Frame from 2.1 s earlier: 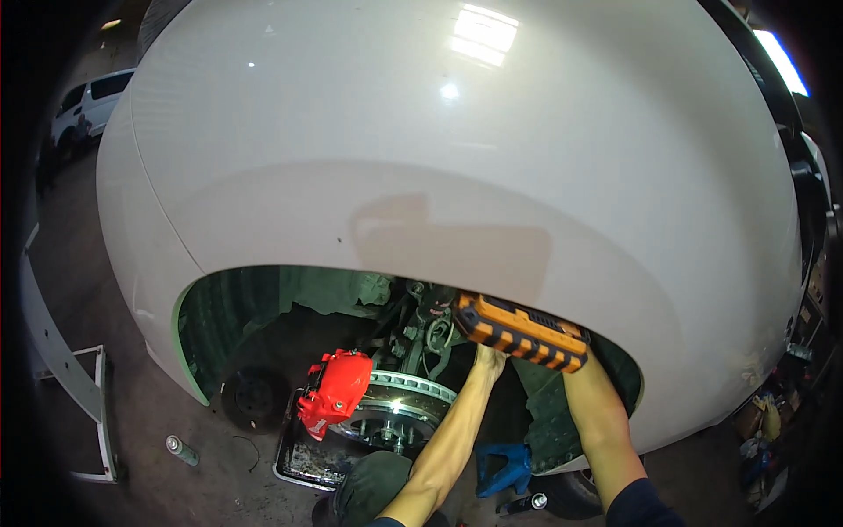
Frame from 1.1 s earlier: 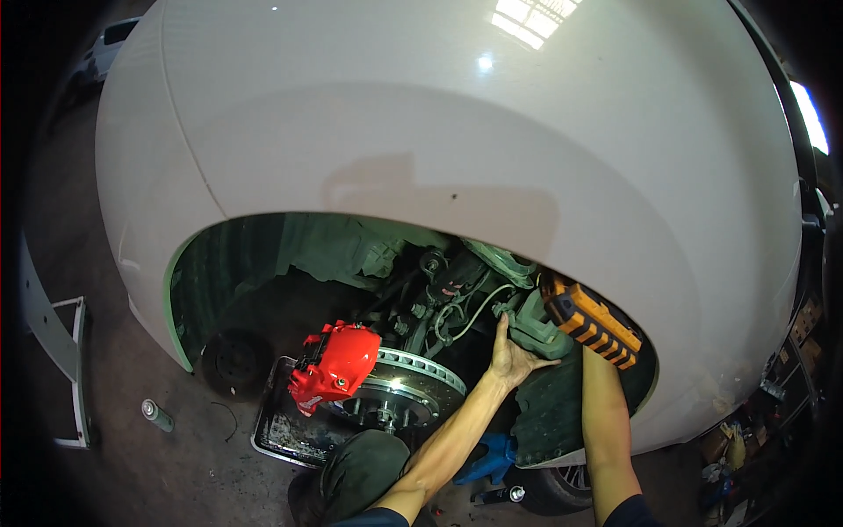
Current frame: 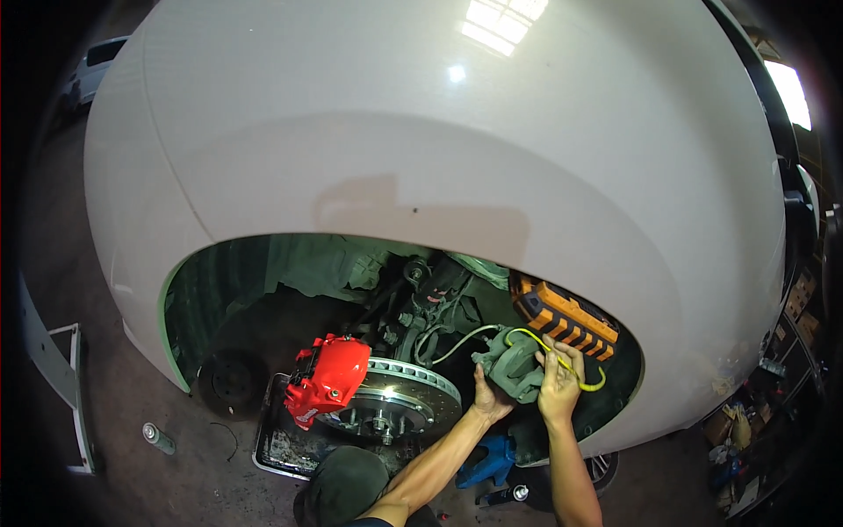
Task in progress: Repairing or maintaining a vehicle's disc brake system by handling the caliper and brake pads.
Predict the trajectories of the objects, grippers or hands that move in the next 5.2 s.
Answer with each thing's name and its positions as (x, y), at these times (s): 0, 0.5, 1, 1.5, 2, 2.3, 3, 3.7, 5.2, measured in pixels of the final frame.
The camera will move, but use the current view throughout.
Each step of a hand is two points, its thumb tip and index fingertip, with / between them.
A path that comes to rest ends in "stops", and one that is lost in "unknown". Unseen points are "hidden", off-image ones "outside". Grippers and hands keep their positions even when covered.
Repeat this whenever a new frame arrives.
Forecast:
grey brake caliper with hose: (514, 366) (512, 393) (517, 401) (511, 433) (524, 414) (531, 404) (508, 379) (485, 371) (442, 379)
yellow S-shaped hook: (556, 357) (583, 410) (594, 435) (541, 490) (576, 459) (583, 407) (532, 376) hidden (428, 303)
left hand: (474, 361)/(520, 345) (459, 378)/(508, 366) (460, 380)/(508, 375) (463, 389)/(501, 402) (470, 425)/(516, 399) (494, 409)/(519, 396) (471, 379)/(517, 407) (443, 377)/(489, 418) (436, 407)/(416, 421)
right hand: (553, 354)/(555, 343) (588, 382)/(590, 368) (558, 428)/(587, 418) (511, 475)/(552, 465) (549, 439)/(565, 448) (558, 420)/(573, 428) (538, 360)/(553, 380) (520, 310)/(523, 332) (432, 321)/(440, 306)

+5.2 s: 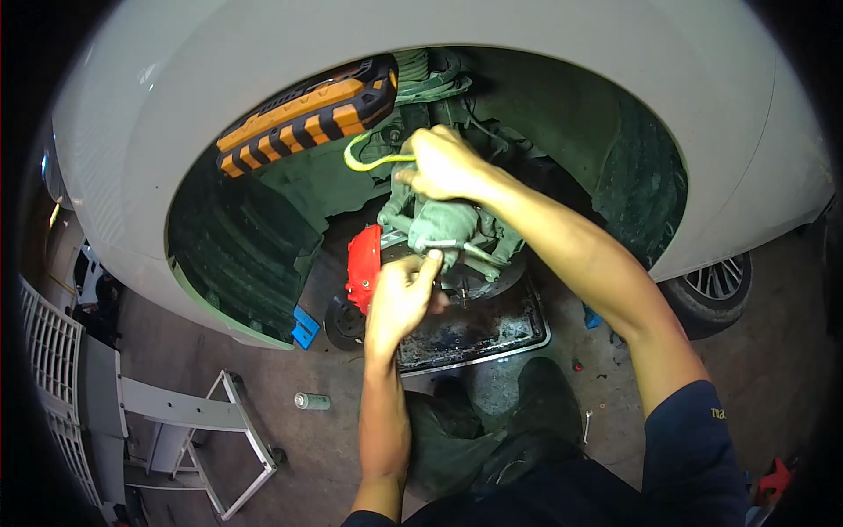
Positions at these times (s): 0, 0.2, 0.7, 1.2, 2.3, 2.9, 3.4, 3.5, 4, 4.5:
yellow S-shaped hook: (393, 159) (395, 153) (397, 154) (397, 151) (397, 151) (395, 153) (403, 151) (405, 152) (418, 150) (421, 163)
left hand: (441, 257)/(436, 279) (446, 271)/(432, 242) (464, 257)/(449, 241) (449, 259)/(451, 241) (477, 250)/(457, 241) (481, 245)/(457, 238) (461, 257)/(445, 234) (454, 257)/(440, 229) (452, 251)/(467, 245) (500, 269)/(501, 265)
right hand: (403, 174)/(413, 153) (410, 171)/(423, 150) (410, 166)/(425, 151) (413, 167)/(428, 148) (410, 168)/(425, 154) (408, 171)/(427, 155) (415, 167)/(430, 155) (412, 163)/(430, 155) (418, 165)/(421, 133) (437, 184)/(441, 170)

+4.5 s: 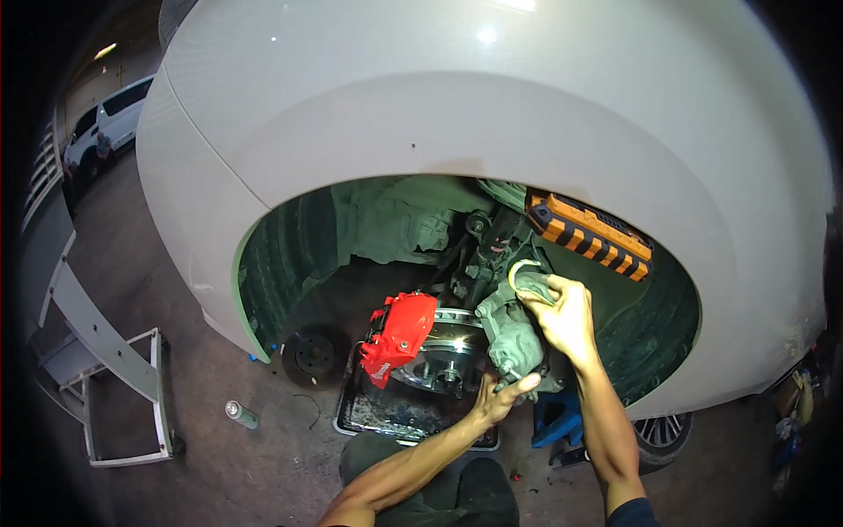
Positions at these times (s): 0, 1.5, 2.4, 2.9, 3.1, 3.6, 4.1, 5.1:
grey brake caliper with hose: (514, 332) (545, 367) (545, 365) (575, 336) (583, 315) (576, 294) (562, 290) (550, 296)
yellow S-shaped hook: (519, 270) (591, 330) (540, 279) (612, 206) (601, 209) (577, 215) (562, 224) (581, 243)
left hand: (532, 377)/(527, 374) (535, 400)/(538, 358) (533, 386)/(541, 356) (576, 362)/(570, 330) (589, 341)/(570, 312) (589, 324)/(548, 305) (588, 322)/(535, 307) (577, 363)/(529, 330)
right hand: (526, 293)/(530, 283) (596, 331)/(596, 333) (549, 296)/(569, 299) (608, 200)/(614, 193) (603, 178)/(615, 164) (597, 168)/(608, 159) (588, 166)/(591, 170) (551, 322)/(579, 283)

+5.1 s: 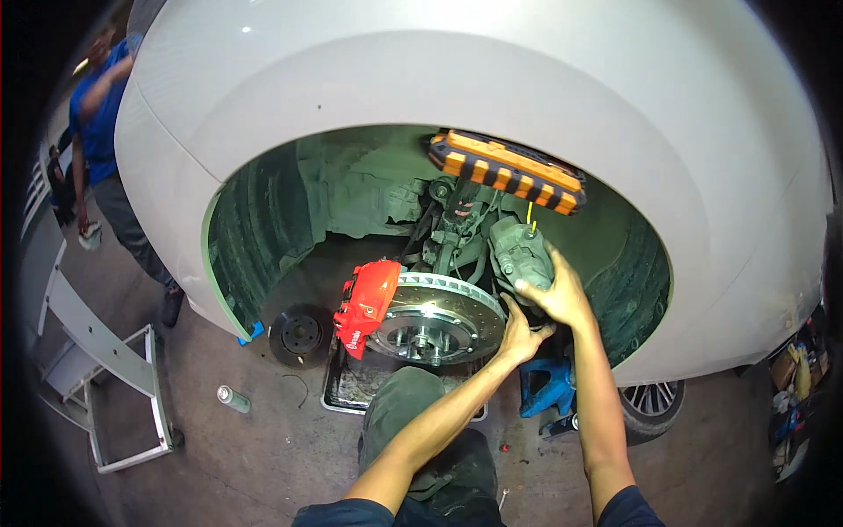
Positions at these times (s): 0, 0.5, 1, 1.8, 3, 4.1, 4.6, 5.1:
left hand: (554, 327)/(503, 295) (536, 355)/(519, 324) (488, 322)/(480, 306) (515, 307)/(528, 295) (517, 311)/(519, 299) stops
right hand: (519, 283)/(548, 243) (533, 304)/(536, 293) (522, 317)/(522, 302) (526, 319)/(525, 306) (527, 318)/(524, 308) (532, 323)/(524, 317) (534, 320)/(530, 312) (534, 319)/(529, 310)

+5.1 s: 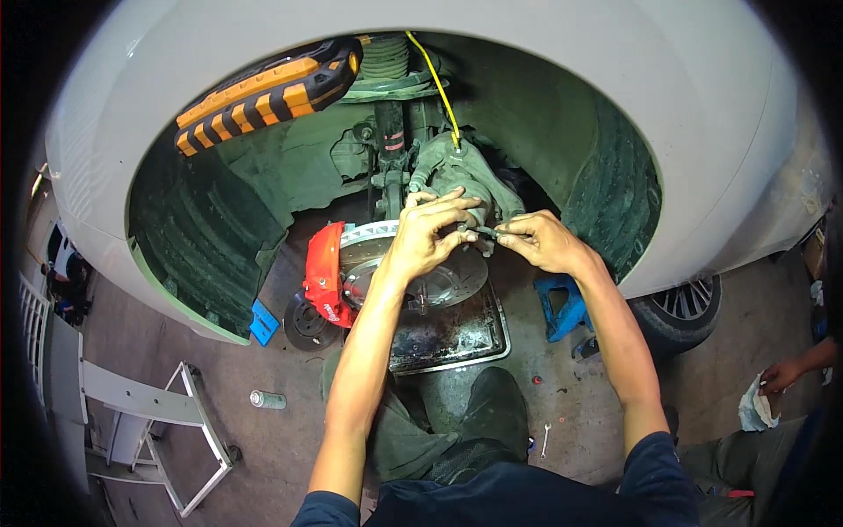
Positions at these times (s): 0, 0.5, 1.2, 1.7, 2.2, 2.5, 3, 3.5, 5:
left hand: (475, 238)/(471, 223) (474, 238)/(469, 223) (476, 239)/(470, 222) (406, 248)/(403, 243) (353, 408)/(347, 396) (324, 423)/(317, 424) (348, 381)/(335, 368) (359, 371)/(346, 354) (376, 363)/(368, 350)
right hand: (504, 241)/(499, 231) (499, 241)/(499, 234) (509, 259)/(506, 248) (561, 429)/(563, 436) (516, 440)/(521, 441) (511, 404)/(517, 406) (509, 252)/(515, 251) (548, 256)/(545, 261) (514, 286)/(516, 289)

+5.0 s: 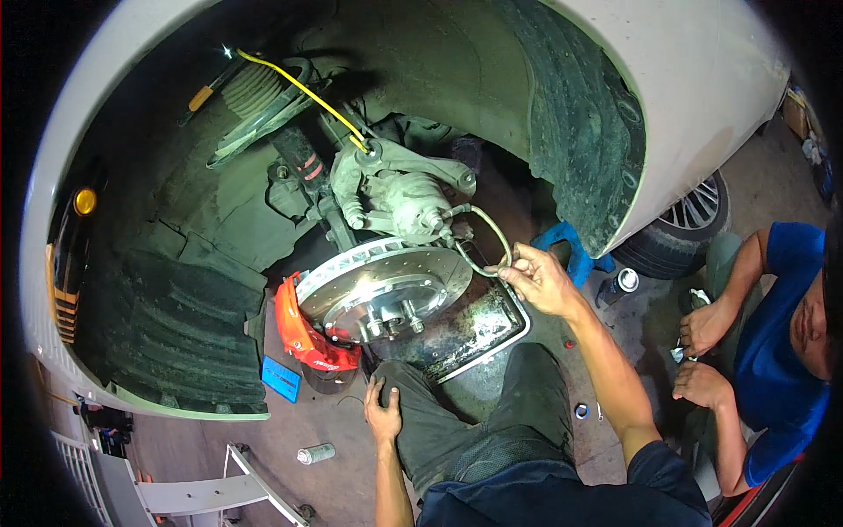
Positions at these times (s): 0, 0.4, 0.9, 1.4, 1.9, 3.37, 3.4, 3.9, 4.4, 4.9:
grey brake caliper with hose: (399, 195) (398, 194) (398, 190) (421, 174) (412, 191) (394, 186) stops
small silver wrench: (599, 411) (599, 411) (599, 411) (599, 411) (599, 411) (599, 411) (599, 411) (595, 397) (554, 391) (479, 375)
left hand: (396, 391)/(384, 380) (398, 389)/(386, 377) (404, 378)/(393, 368) (416, 364)/(407, 357) (410, 364)/(402, 357) (425, 401)/(383, 387) (426, 403)/(384, 388) (423, 489)/(368, 487) outside outside
right hand: (501, 271)/(506, 272) (500, 272)/(506, 273) (524, 195)/(529, 190) (542, 148)/(547, 152) (544, 181)/(559, 184) (557, 391)/(570, 387) (557, 392)/(570, 387) (578, 407)/(590, 407) (587, 394)/(596, 381) (469, 364)/(474, 354)

